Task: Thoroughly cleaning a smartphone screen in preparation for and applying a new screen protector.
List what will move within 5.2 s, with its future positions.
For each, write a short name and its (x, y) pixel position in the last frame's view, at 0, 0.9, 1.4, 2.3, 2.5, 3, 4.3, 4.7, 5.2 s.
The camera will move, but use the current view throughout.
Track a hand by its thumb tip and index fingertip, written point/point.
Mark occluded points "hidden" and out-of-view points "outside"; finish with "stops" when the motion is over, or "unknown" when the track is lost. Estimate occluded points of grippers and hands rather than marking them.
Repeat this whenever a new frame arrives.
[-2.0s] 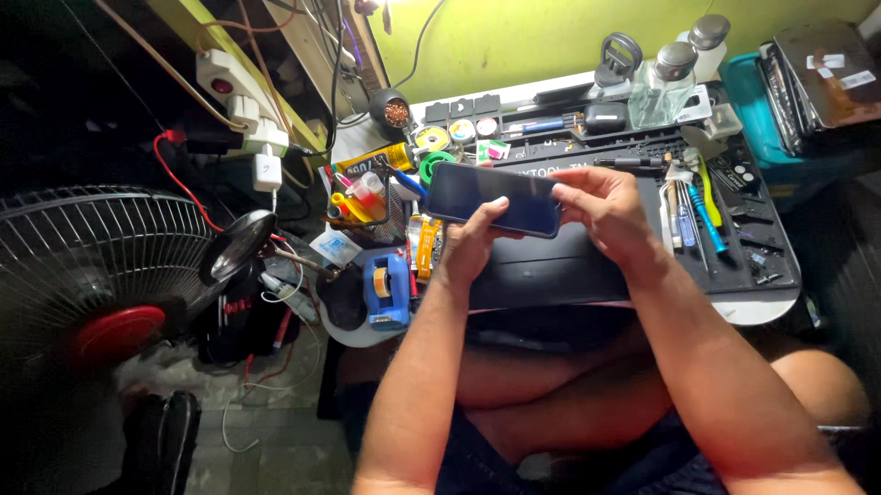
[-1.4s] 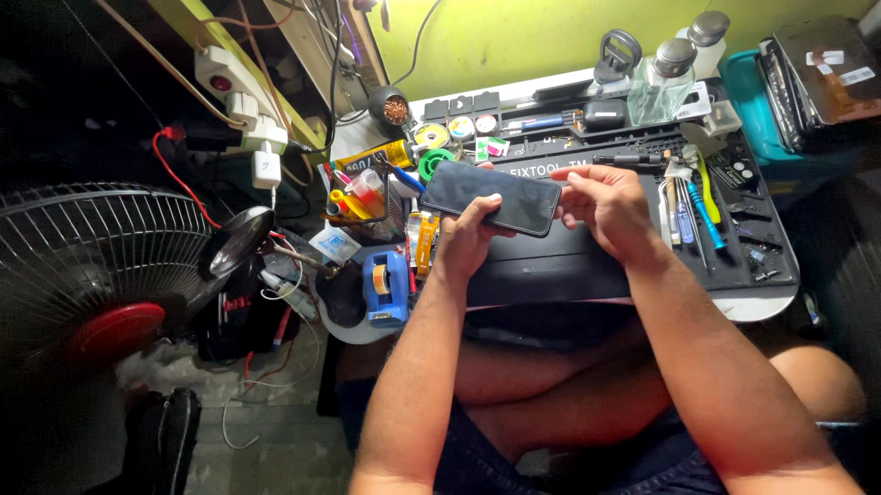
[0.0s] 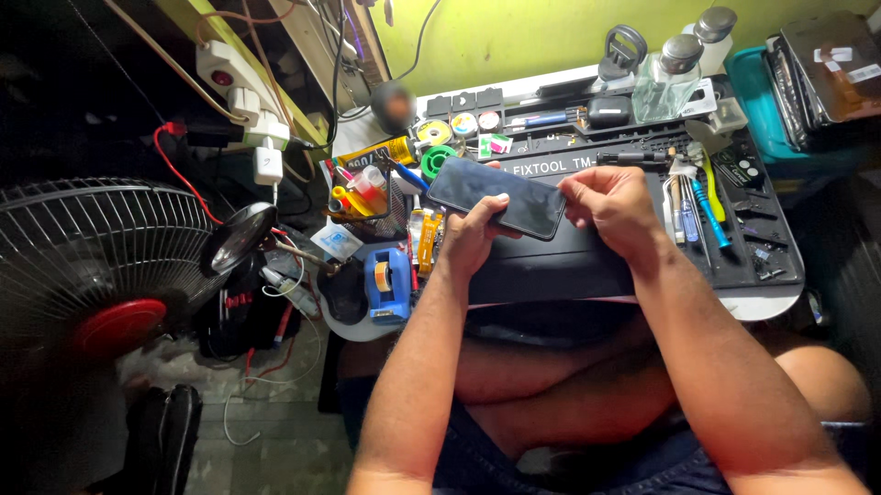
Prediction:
black smartphone: (496, 198) (493, 200) (494, 210) (517, 227) (499, 225) (508, 241) (500, 242) (496, 252) (505, 232)
crumpled white wet wipe: hidden (593, 189) (593, 189) (532, 214) (512, 221) (506, 195) (462, 257) (457, 266) (450, 278)
left hand: (516, 186)/(500, 199) (465, 176)/(494, 164) (435, 181)/(506, 178) (453, 183)/(494, 160) (440, 182)/(491, 156) (481, 182)/(526, 167) (500, 175)/(544, 192) (498, 180)/(541, 190) (495, 179)/(538, 187)
right hand: (560, 180)/(560, 185) (573, 180)/(558, 165) (625, 183)/(627, 166) (540, 208)/(534, 210) (518, 243)/(506, 227) (505, 242)/(510, 193) (489, 307)/(463, 263) (502, 256)/(491, 247) (477, 322)/(452, 279)

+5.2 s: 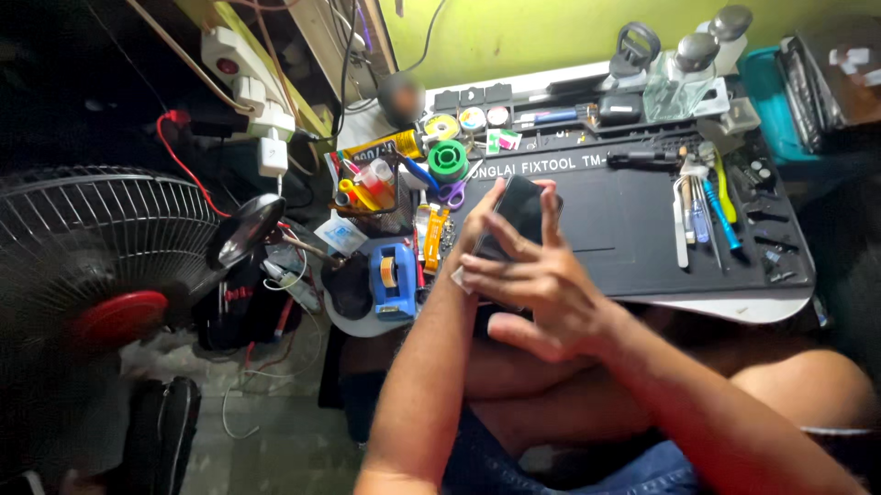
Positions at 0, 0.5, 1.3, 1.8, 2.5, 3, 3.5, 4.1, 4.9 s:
black smartphone: (512, 231) (514, 228) (517, 250) (511, 249) (519, 244) (513, 240) (504, 246) (502, 252) (507, 244)
crumpled white wet wipe: (461, 278) (465, 274) (527, 179) (531, 181) (537, 183) (517, 206) (503, 226) (497, 239) (522, 212)
left hand: (504, 178)/(547, 186) (501, 178)/(545, 186) (497, 172)/(547, 180) (452, 227)/(488, 235) (501, 176)/(549, 185) (510, 169)/(560, 180) (502, 181)/(547, 188) (522, 180)/(562, 198) (512, 186)/(562, 195)
right hand: (488, 323)/(462, 279) (495, 324)/(463, 274) (527, 211)/(525, 174) (517, 223)/(514, 184) (531, 215)/(537, 184) (510, 253)/(511, 204) (522, 253)/(506, 226) (510, 271)/(496, 235) (536, 245)/(523, 213)

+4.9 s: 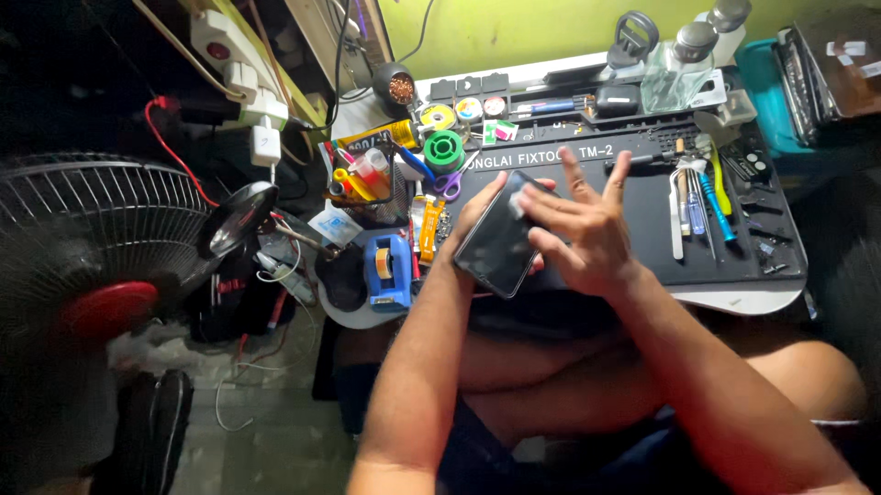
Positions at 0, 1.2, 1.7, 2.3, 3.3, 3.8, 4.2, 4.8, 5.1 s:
crumpled white wet wipe: (518, 203) (479, 275) (459, 259) (463, 239) (496, 220) (489, 276) (497, 261) (495, 264) (510, 236)
left hand: (507, 178)/(558, 188) (494, 179)/(534, 184) (499, 183)/(542, 186) (517, 176)/(566, 181) (505, 177)/(555, 181) (496, 171)/(543, 176) (490, 173)/(538, 175) (492, 173)/(532, 173) (498, 173)/(538, 172)
right hand: (531, 236)/(518, 204) (475, 287)/(476, 284) (471, 276)/(459, 267) (488, 269)/(465, 239) (508, 278)/(497, 224) (514, 318)/(488, 287) (511, 295)/(496, 269) (506, 308)/(491, 279) (513, 277)/(506, 252)

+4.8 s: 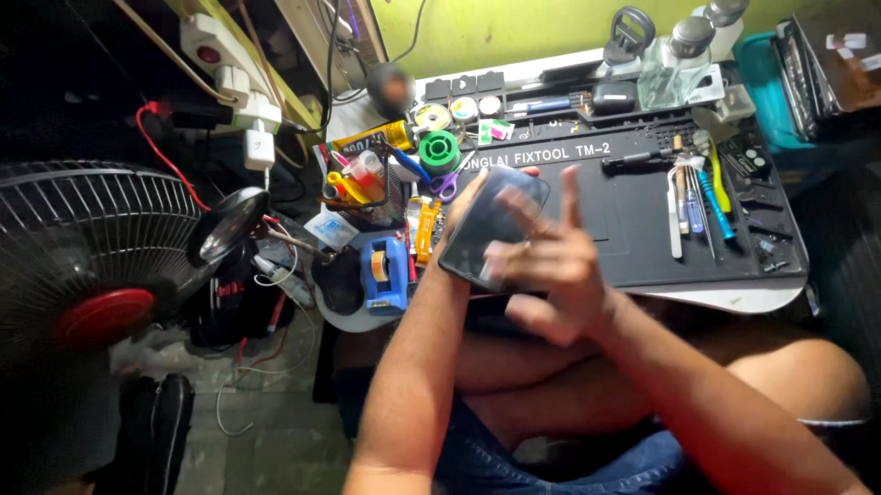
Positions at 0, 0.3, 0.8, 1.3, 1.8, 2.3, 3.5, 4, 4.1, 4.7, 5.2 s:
black smartphone: (493, 230) (490, 229) (494, 235) (494, 234) (500, 239) (511, 221) (512, 220) (519, 226) stops
crumpled white wet wipe: (491, 265) (506, 236) (537, 194) (527, 217) (547, 193) hidden (659, 192) stops
folded white dry wipe: (688, 161) (688, 161) (688, 161) (688, 161) (688, 161) hidden (716, 129) (548, 220) (545, 215) (551, 213) (553, 214)
left hand: (490, 172)/(531, 172) (496, 172)/(537, 170) (491, 173)/(542, 178) (493, 174)/(541, 172) (497, 167)/(554, 176) (474, 160)/(526, 144) (472, 179)/(519, 164) (481, 178)/(520, 170) (503, 190)/(523, 172) (561, 219)/(541, 186) (559, 222)/(537, 187)
right hand: (502, 309)/(488, 280) (510, 278)/(502, 253) (535, 217)/(534, 198) (534, 240)/(526, 221) (550, 196)/(550, 189) (695, 127)/(687, 131) (718, 120)/(723, 122) (542, 216)/(540, 204) (544, 214)/(552, 194) (576, 174)/(573, 181) (564, 182)/(565, 181)

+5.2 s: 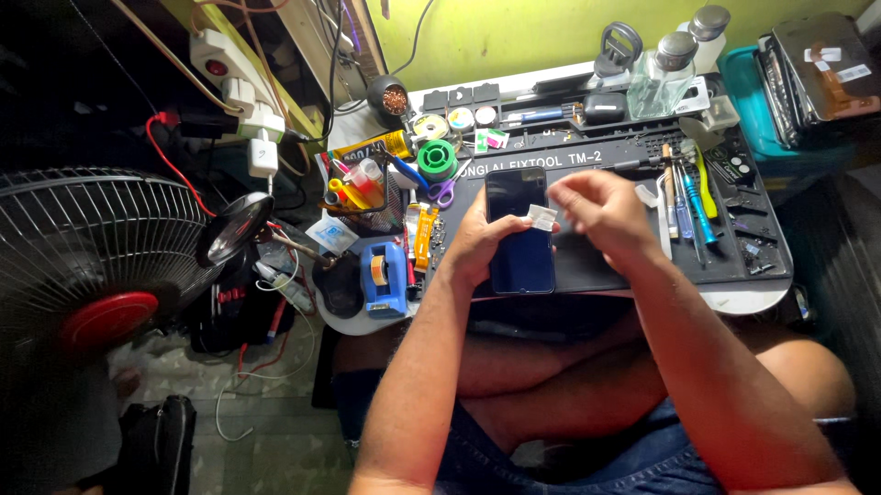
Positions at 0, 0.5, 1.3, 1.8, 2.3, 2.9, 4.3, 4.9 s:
black smartphone: (519, 231) (523, 252) (519, 258) (523, 257) (518, 255) (521, 247) (508, 246) (511, 250)
folded white dry wipe: (542, 217) (551, 210) (558, 202) (558, 200) (557, 208) (538, 249) (501, 229) (506, 201)
left hand: (550, 226)/(529, 193) (518, 228)/(545, 180) (516, 211)/(556, 183) (521, 222)/(555, 183) (520, 221)/(551, 183) (506, 202)/(525, 172) (471, 186)/(525, 174) (470, 188)/(528, 176)
right hand: (555, 188)/(556, 187) (540, 214)/(551, 203) (553, 206)/(551, 206) (551, 198)/(553, 201) (540, 212)/(536, 203) (528, 269)/(533, 194) (513, 292)/(495, 245) (510, 249)/(500, 210)

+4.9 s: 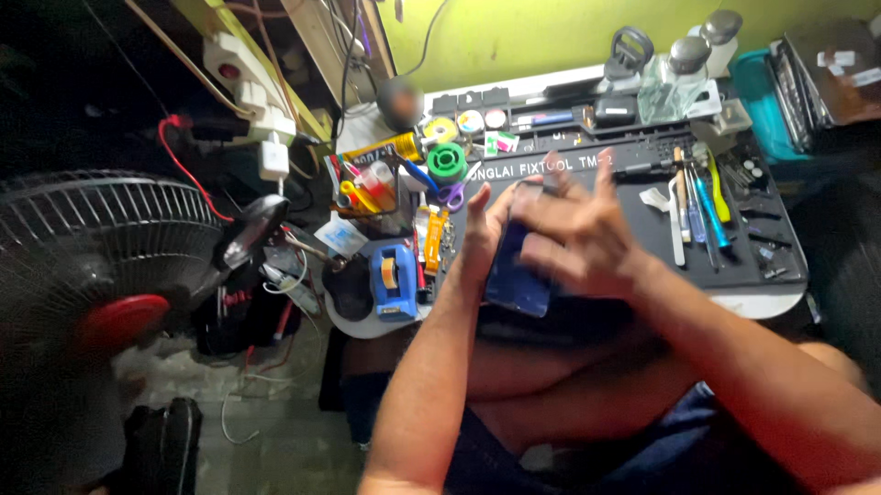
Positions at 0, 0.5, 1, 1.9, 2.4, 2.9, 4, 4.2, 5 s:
folded white dry wipe: (520, 202) (526, 215) (524, 279) (551, 238) (536, 252) (524, 280) (504, 244) (512, 244) (545, 245)
right hand: (522, 251)/(512, 211) (527, 266)/(512, 225) (543, 341)/(518, 302) (561, 273)/(546, 255) (554, 290)/(536, 272) (543, 325)/(524, 307) (521, 295)/(494, 266) (539, 224)/(524, 205) (555, 261)/(533, 270)

